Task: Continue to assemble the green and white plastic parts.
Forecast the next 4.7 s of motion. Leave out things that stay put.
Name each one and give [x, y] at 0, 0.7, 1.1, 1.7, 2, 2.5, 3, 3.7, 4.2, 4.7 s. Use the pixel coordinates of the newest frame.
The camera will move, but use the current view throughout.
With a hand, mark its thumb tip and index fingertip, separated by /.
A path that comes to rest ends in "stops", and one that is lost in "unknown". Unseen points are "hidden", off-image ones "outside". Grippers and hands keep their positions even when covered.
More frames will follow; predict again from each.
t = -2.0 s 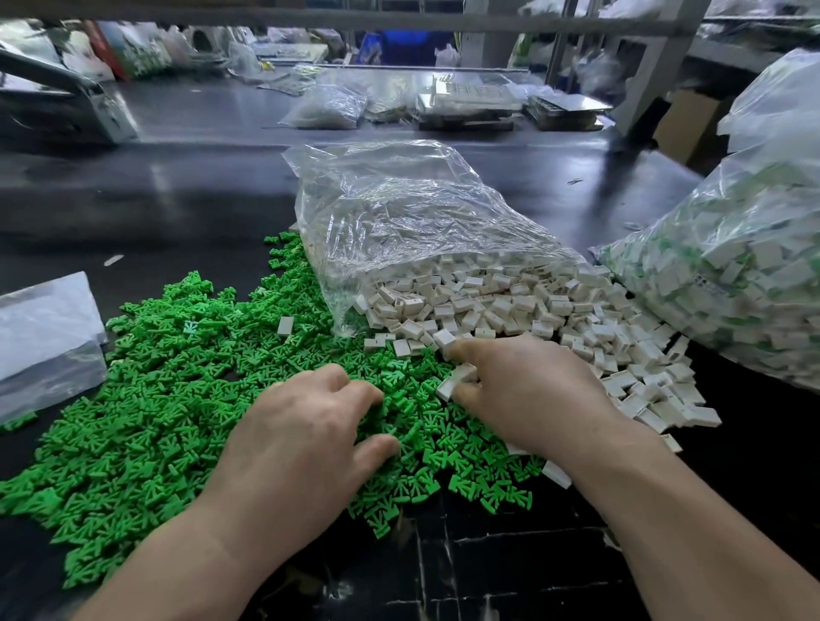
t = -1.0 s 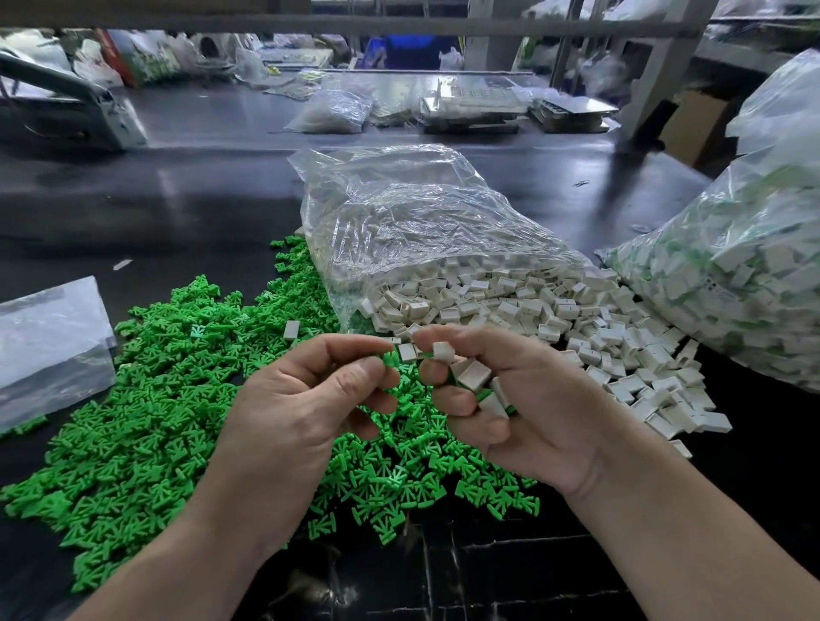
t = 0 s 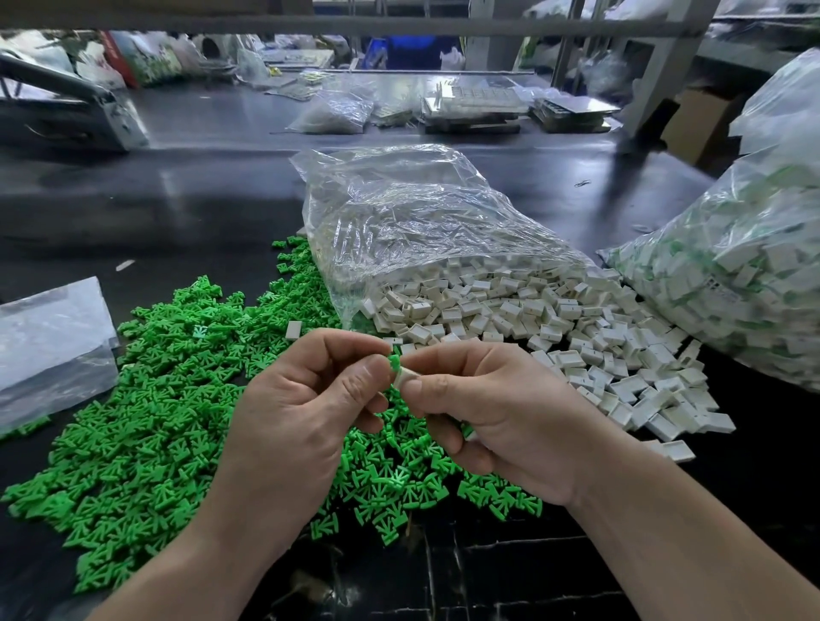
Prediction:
white plastic housing: [405, 378] [400, 372] hidden hidden hidden [514, 327] hidden hidden hidden hidden
green plastic clip: [393, 364] [392, 372] hidden hidden hidden [513, 312] hidden hidden hidden hidden
handful of assembled green and white parts: [466, 430] [459, 418] [458, 427] [454, 422] [451, 424] [526, 362] hidden hidden [483, 388] [480, 382]
left hand: [385, 373]/[394, 357] [385, 353]/[422, 345] [399, 383]/[419, 362] [403, 376]/[416, 353] [401, 368]/[416, 349] [370, 351]/[380, 348] [411, 434]/[379, 389] [397, 424]/[383, 419] [392, 379]/[382, 382] [391, 371]/[393, 347]
right hand: [392, 389]/[378, 385] [404, 365]/[403, 395] [390, 376]/[372, 390] [389, 363]/[375, 390] [387, 362]/[386, 396] [515, 299]/[499, 306] [464, 378]/[455, 355] [453, 371]/[458, 384] [440, 341]/[431, 358] [436, 348]/[420, 343]

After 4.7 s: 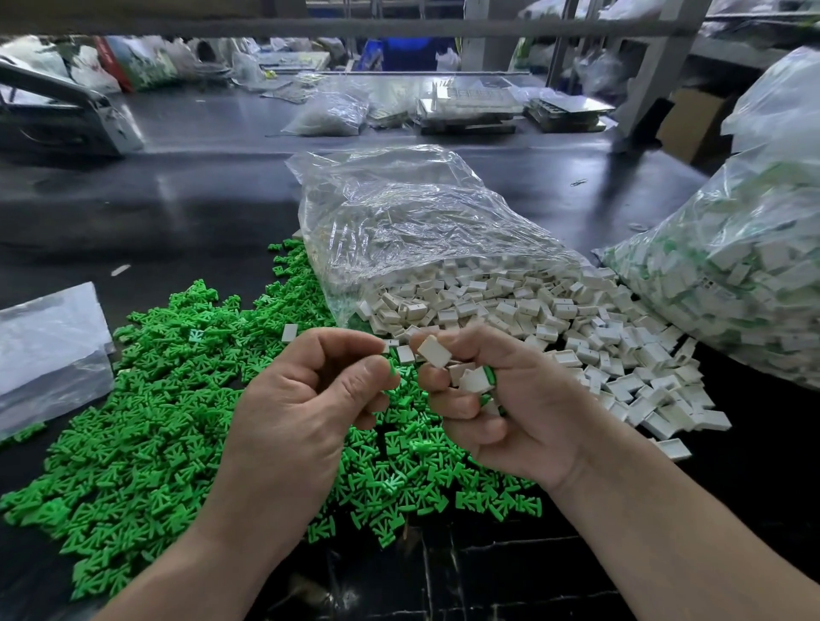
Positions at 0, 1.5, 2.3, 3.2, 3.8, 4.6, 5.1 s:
white plastic housing: [434, 351] [395, 380] hidden [405, 362] hidden hidden hidden
green plastic clip: [391, 362] [388, 380] hidden [394, 362] hidden hidden hidden
handful of assembled green and white parts: [475, 383] [459, 426] [464, 427] [457, 413] [496, 363] hidden hidden
left hand: [385, 373]/[387, 350] [390, 368]/[420, 355] [394, 381]/[411, 360] [380, 369]/[390, 346] [384, 379]/[378, 372] [375, 423]/[364, 415] [372, 385]/[377, 390]
right hand: [430, 350]/[415, 345] [393, 381]/[376, 395] [397, 381]/[376, 390] [402, 363]/[414, 399] [483, 321]/[461, 323] [470, 391]/[462, 380] [458, 388]/[477, 395]

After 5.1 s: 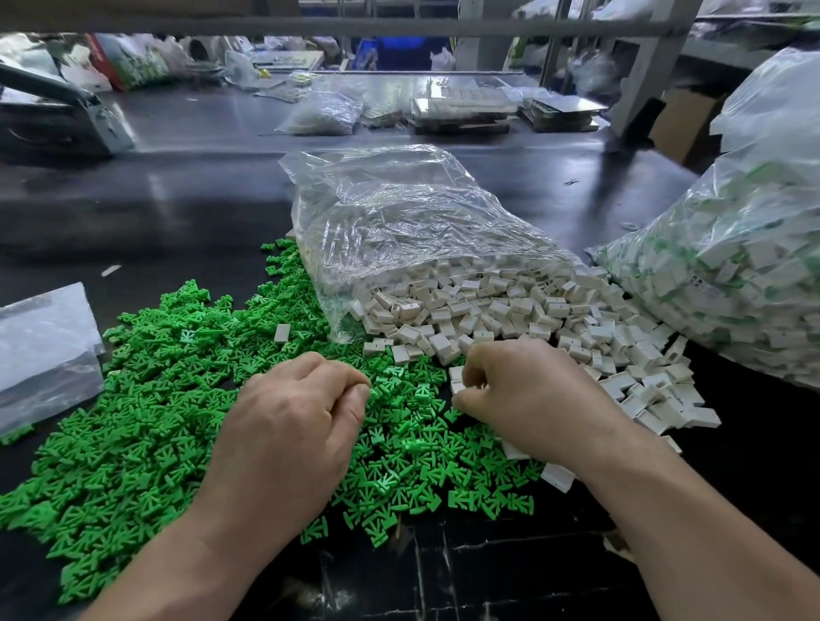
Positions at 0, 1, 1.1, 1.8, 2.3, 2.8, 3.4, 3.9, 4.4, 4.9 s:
white plastic housing: [457, 378] [429, 350] [431, 353] [424, 353] [394, 374] [395, 374] [389, 375] [385, 373] [381, 371] hidden
green plastic clip: hidden [368, 355] [365, 360] [375, 366] [382, 370] [384, 370] [381, 375] [380, 385] [374, 372] hidden
handful of assembled green and white parts: hidden [474, 397] [475, 397] [464, 397] [456, 419] [452, 424] [455, 427] [453, 431] [448, 426] [440, 433]
left hand: [364, 385]/[369, 390] [352, 352]/[379, 353] [346, 355]/[366, 355] [370, 376]/[381, 367] [375, 383]/[387, 368] [380, 386]/[390, 371] [382, 356]/[411, 349] [387, 387]/[407, 366] [382, 379]/[402, 348] [390, 377]/[398, 359]
right hand: [450, 387]/[470, 394] [418, 350]/[412, 347] [423, 350]/[416, 348] [418, 340]/[402, 345] [393, 378]/[381, 368] [389, 376]/[387, 392] [385, 373]/[377, 401] [383, 385]/[363, 395] [380, 365]/[366, 396] [369, 370]/[363, 411]

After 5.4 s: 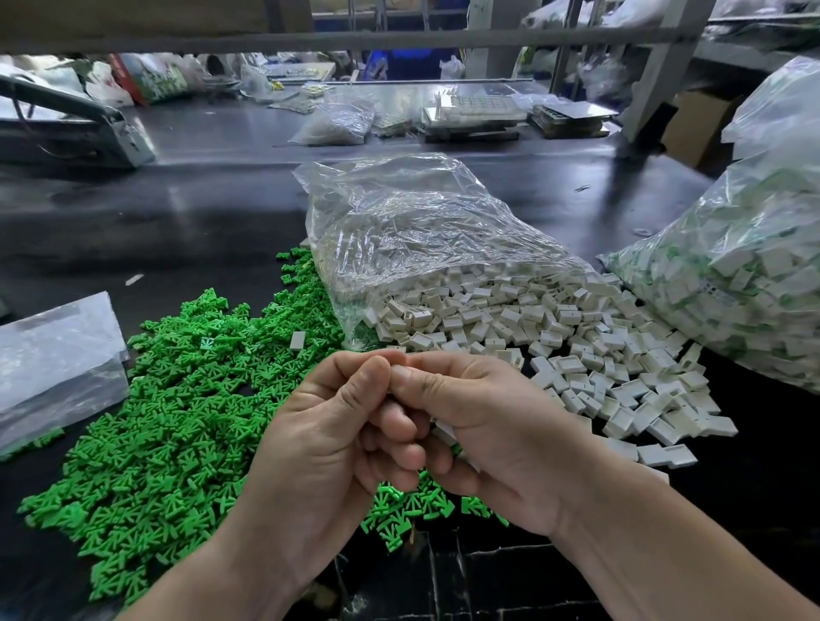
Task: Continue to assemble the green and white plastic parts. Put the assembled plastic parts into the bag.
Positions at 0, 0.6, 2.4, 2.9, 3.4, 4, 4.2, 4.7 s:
pile of white plastic housings: [562, 335] [562, 335] [562, 335] [553, 344] [546, 337] [544, 342] [543, 343] [505, 319]
left hand: [386, 380]/[406, 373] [389, 385]/[400, 370] [433, 418]/[420, 413] [468, 565]/[424, 373] [404, 451]/[400, 388] [390, 432]/[391, 417] [395, 426]/[393, 416] [407, 432]/[406, 432]
right hand: [376, 373]/[393, 419] [392, 373]/[410, 421] unknown

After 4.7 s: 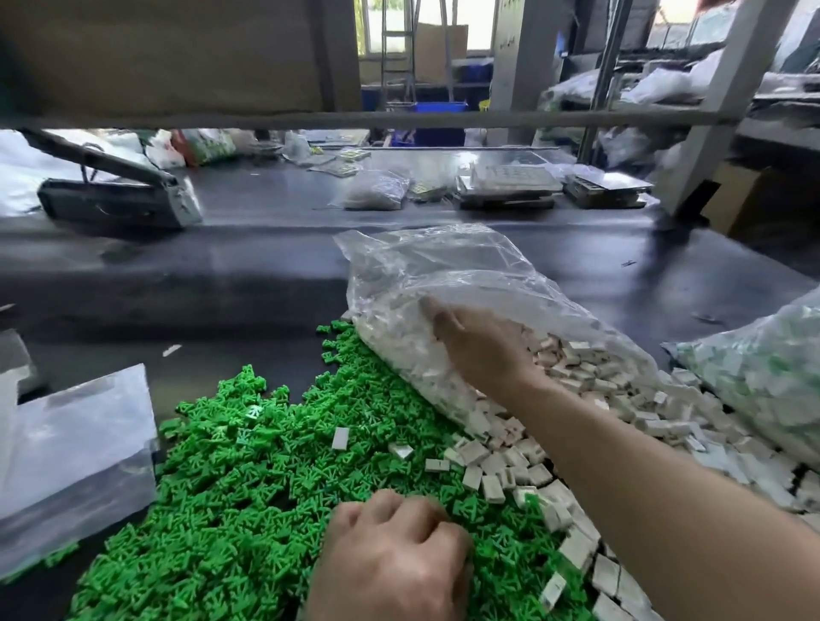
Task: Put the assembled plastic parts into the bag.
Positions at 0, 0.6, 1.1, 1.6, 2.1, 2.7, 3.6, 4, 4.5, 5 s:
white plastic housing: hidden hidden hidden hidden [563, 468] [554, 533] [516, 552] [523, 554] [528, 573] [528, 574]
green plastic clip: hidden hidden hidden hidden [473, 523] [511, 525] [508, 539] [514, 553] [516, 572] hidden
pile of white plastic housings: [583, 433] [584, 455] [634, 489] [669, 527] stops
left hand: [483, 592]/[475, 579] [479, 576]/[472, 571] [466, 574]/[471, 560] [473, 544]/[478, 510] [484, 560]/[485, 512] [525, 557]/[502, 497] [496, 554]/[507, 527] [502, 563]/[513, 550] [543, 577]/[563, 557] [550, 578]/[552, 540]
right hand: [424, 299]/[437, 347] [446, 366]/[450, 360] [481, 467]/[479, 426] [525, 492]/[503, 471] [547, 480]/[542, 471] [549, 523]/[506, 516] [518, 557]/[500, 549] [521, 564]/[494, 562] [528, 584]/[483, 582] [529, 569]/[519, 596]

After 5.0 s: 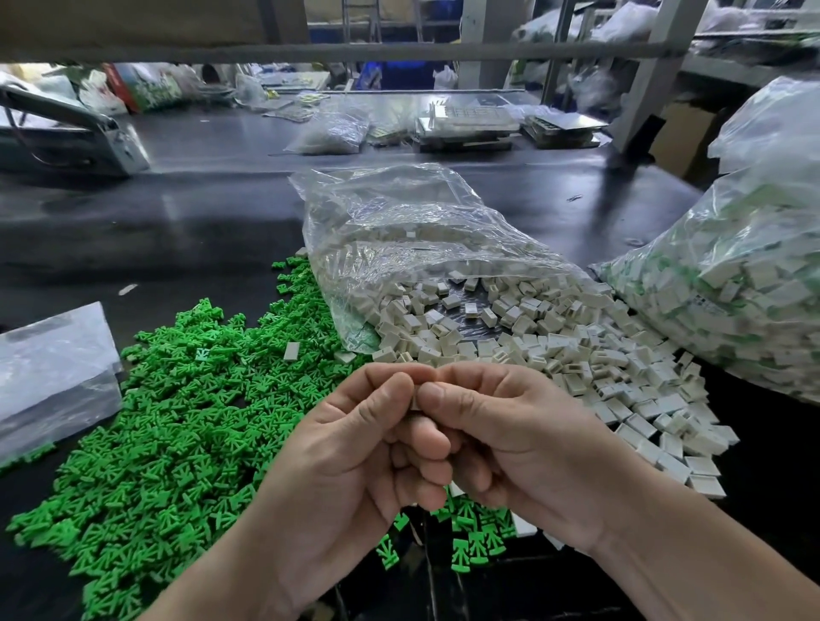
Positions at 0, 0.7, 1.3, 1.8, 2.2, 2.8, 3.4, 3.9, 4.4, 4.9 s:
white plastic housing: hidden hidden hidden hidden hidden [452, 400] [443, 383] [434, 389] [422, 396] [413, 412]
left hand: [424, 389]/[440, 379] [429, 396]/[434, 388] [407, 446]/[370, 388] [398, 426]/[389, 422] [393, 408]/[398, 404] [410, 423]/[416, 408] [414, 400]/[407, 400] [402, 398]/[409, 397] [419, 395]/[421, 412] [410, 420]/[418, 435]
right hand: [416, 393]/[408, 413] [408, 392]/[415, 428] [478, 360]/[485, 358] [443, 401]/[453, 372] [451, 415]/[451, 385] [440, 395]/[442, 389] [447, 385]/[431, 374] [427, 401]/[425, 399] [422, 389]/[415, 407] [420, 412]/[419, 436]

